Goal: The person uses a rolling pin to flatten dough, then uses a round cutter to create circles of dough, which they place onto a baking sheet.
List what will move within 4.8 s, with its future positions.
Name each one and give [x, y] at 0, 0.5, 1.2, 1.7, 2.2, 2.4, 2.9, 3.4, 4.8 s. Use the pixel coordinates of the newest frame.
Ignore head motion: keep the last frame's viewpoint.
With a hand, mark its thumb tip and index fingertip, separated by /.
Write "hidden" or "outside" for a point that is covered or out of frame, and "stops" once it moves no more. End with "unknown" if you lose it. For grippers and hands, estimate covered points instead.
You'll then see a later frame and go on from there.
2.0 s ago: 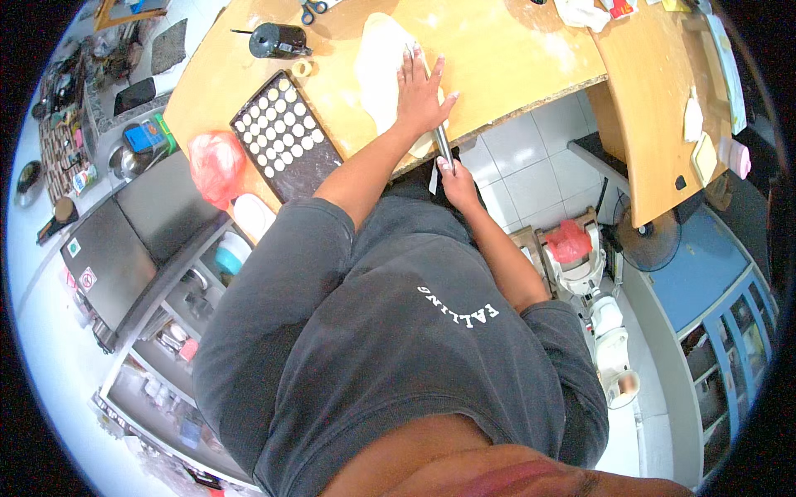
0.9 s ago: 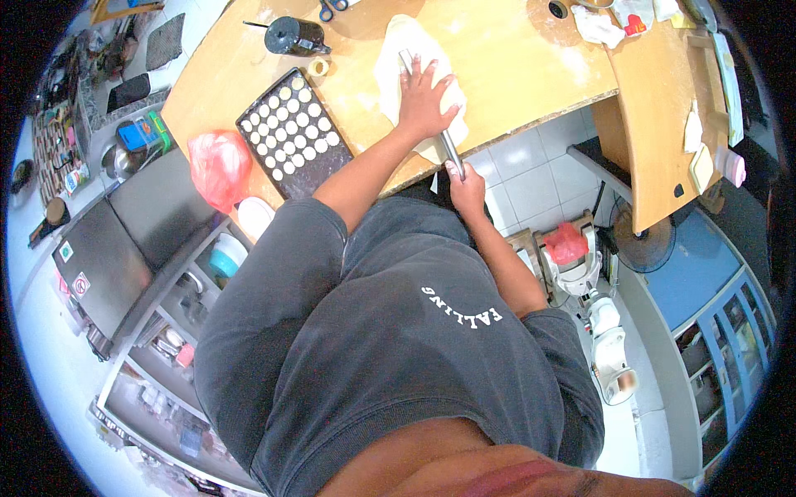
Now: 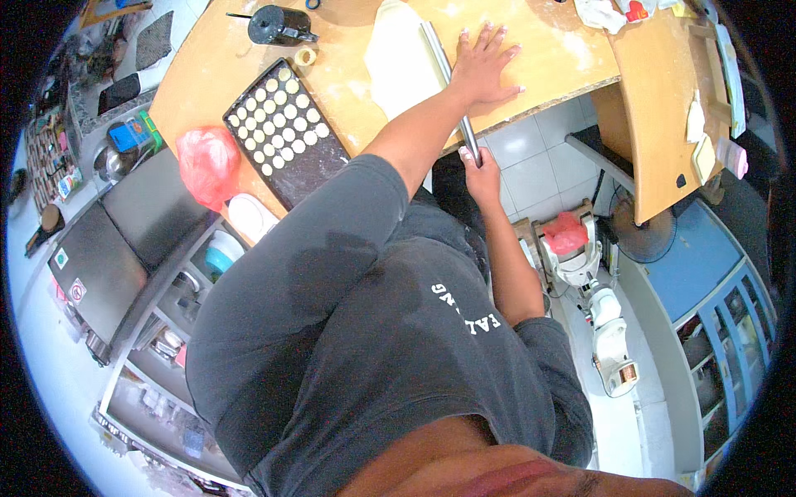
metal rolling pin: [453, 91] [454, 90] [510, 85] [500, 44] [503, 24] [490, 14] [467, 4] [455, 65] [435, 135]
left hand: [521, 89]/[519, 45] [475, 77]/[465, 41] [499, 100]/[491, 55] [439, 97]/[416, 64] [454, 80]/[420, 53] [459, 99]/[425, 78] [447, 147]/[421, 124] [424, 164]/[415, 148] [421, 168]/[408, 120]
right hand: [463, 149]/[472, 160] [464, 143]/[468, 161] [501, 141]/[509, 151] [514, 97]/[526, 109] [542, 71]/[556, 71] [535, 61]/[545, 54] [512, 42]/[517, 30] [499, 89]/[511, 83] [480, 155]/[458, 138]

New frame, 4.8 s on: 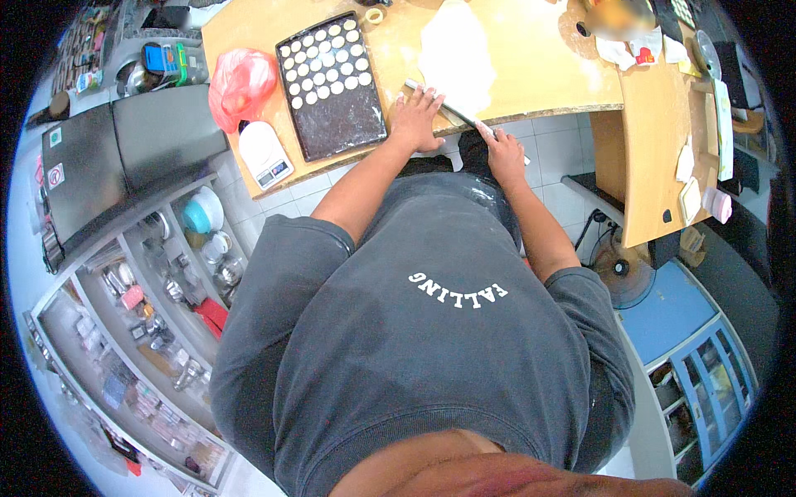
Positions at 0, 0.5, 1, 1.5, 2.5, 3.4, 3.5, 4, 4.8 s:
left hand: [441, 140]/[441, 95] [441, 145]/[438, 99] [434, 147]/[429, 103] [440, 136]/[438, 96] [436, 152]/[436, 104] [432, 136]/[431, 99] [434, 130]/[434, 92] [423, 151]/[427, 104] [447, 147]/[433, 100]
right hand: [495, 145]/[479, 124] [492, 150]/[473, 130] [484, 159]/[465, 142] [494, 161]/[478, 134] [488, 149]/[488, 134] [493, 143]/[493, 131] [492, 140]/[494, 129] [487, 146]/[489, 135] [479, 150]/[491, 144]

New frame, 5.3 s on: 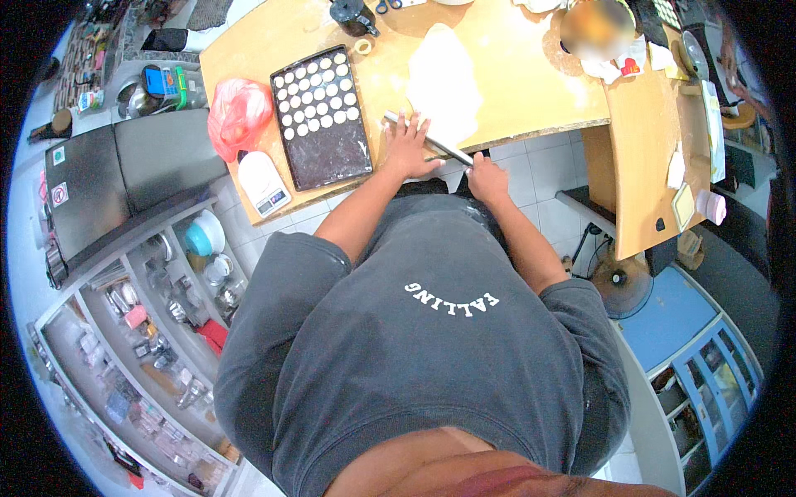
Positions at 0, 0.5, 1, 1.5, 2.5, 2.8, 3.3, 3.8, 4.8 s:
metal rolling pin: [438, 143] [439, 139] [442, 141] [434, 146] [453, 121] [456, 119] [455, 108] [453, 76] [454, 43]
left hand: [442, 163]/[426, 118] [446, 155]/[433, 108] [446, 158]/[435, 110] [437, 174]/[424, 127] [447, 96]/[432, 66] [446, 103]/[437, 75] [442, 98]/[430, 74] [442, 71]/[426, 45] [454, 30]/[444, 14]
right hand: [468, 170]/[480, 165] [469, 164]/[483, 161] [467, 166]/[483, 161] [464, 172]/[478, 167] [481, 120]/[488, 95] [474, 116]/[476, 91] [462, 108]/[464, 81] [469, 75]/[481, 48] [472, 25]/[480, 11]

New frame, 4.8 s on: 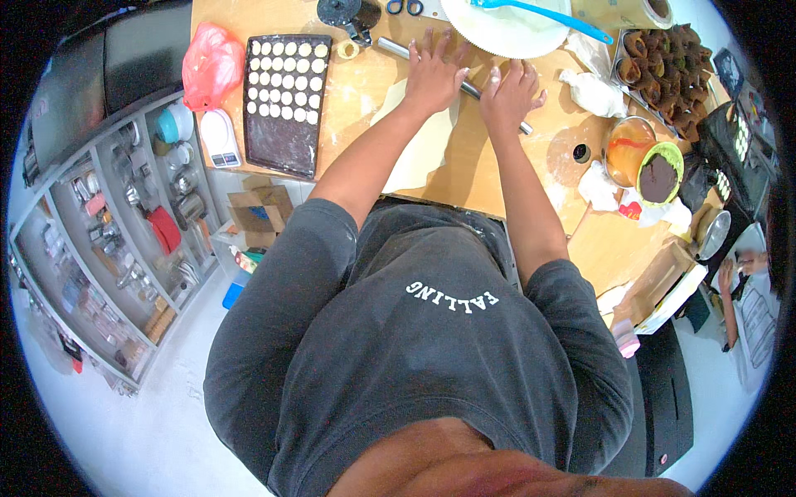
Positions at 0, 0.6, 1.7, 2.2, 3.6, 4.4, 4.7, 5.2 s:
metal rolling pin: [458, 83] [466, 74] [470, 113] [519, 131] [521, 124] stops
left hand: [467, 68]/[469, 42] [466, 68]/[454, 41] [349, 148]/[344, 130] [420, 103]/[410, 82] [441, 64]/[444, 40] [438, 61]/[446, 34] [439, 61]/[452, 38] [441, 55]/[453, 34]
right hand: [493, 72]/[515, 59] [504, 106]/[507, 91] [488, 171]/[499, 164] [526, 184]/[535, 183] [528, 173]/[541, 177] stops

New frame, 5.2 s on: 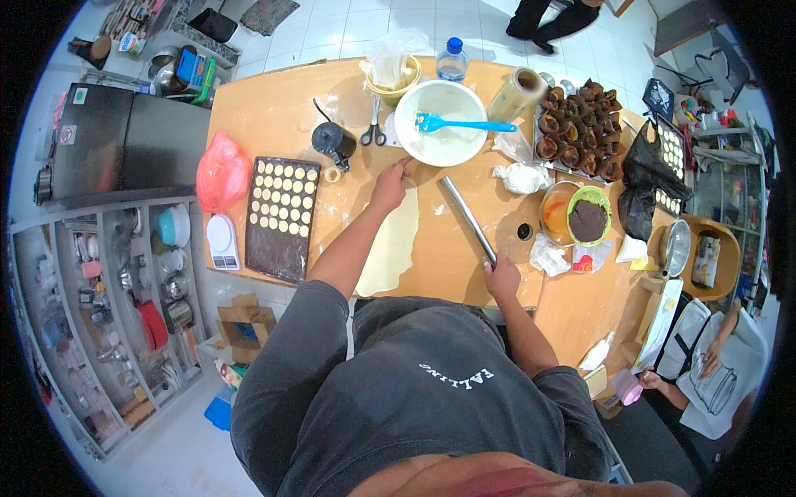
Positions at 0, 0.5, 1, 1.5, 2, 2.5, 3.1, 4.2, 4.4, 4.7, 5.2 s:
metal rolling pin: [471, 222] [471, 224] [462, 239] stops
white plastic dough scraper: [392, 129] [392, 129] [392, 129] [392, 129] [392, 129] [392, 129] [392, 129] [392, 129] [392, 129] [386, 146] [391, 145]
left hand: [402, 177]/[410, 158] [403, 177]/[416, 163] [408, 177]/[422, 170] [411, 175]/[427, 166] [410, 171]/[426, 162] [406, 171]/[414, 158] [386, 244]/[392, 220] [398, 271]/[386, 242] [377, 286]/[350, 266] [351, 306]/[319, 293] [337, 299]/[309, 282]
right hand: [486, 262]/[497, 263] [485, 265]/[497, 261] [445, 287]/[467, 272] [431, 308]/[453, 296] [424, 315]/[446, 304] [419, 324]/[443, 315] [440, 287]/[462, 276] [402, 184]/[410, 156] [391, 169]/[397, 144] [389, 184]/[388, 161] [379, 154]/[424, 148]

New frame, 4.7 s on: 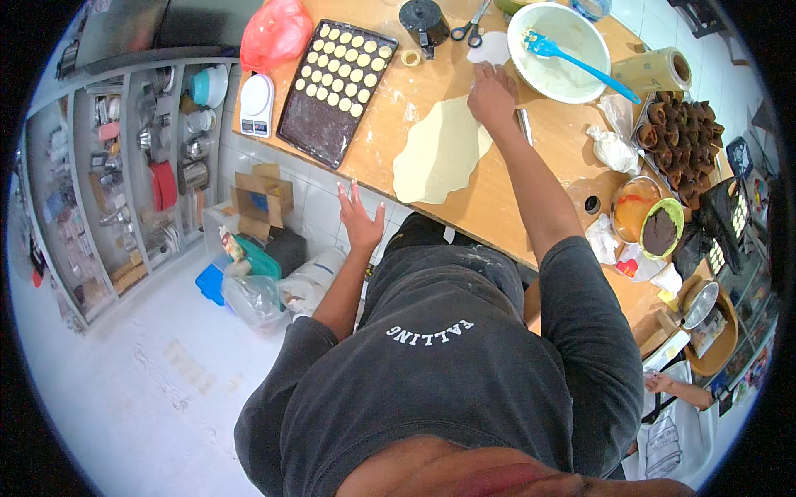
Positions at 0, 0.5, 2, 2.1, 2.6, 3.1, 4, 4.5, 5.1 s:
white plastic dough scraper: [489, 48] [493, 49] [489, 98] [484, 94] [473, 84] [472, 91] [501, 111] [526, 155] [538, 194]
left hand: [383, 206]/[352, 182] [370, 194]/[346, 166] [475, 151]/[474, 118] [478, 144]/[474, 111] [480, 138]/[475, 104] [481, 137]/[473, 105] unknown
right hand: [472, 90]/[478, 66] [472, 55]/[523, 70] [511, 116]/[506, 101] [507, 115]/[503, 98] [498, 109]/[476, 73] [501, 111]/[469, 78] [528, 128]/[499, 99] [544, 176]/[538, 142] [544, 212]/[546, 182]

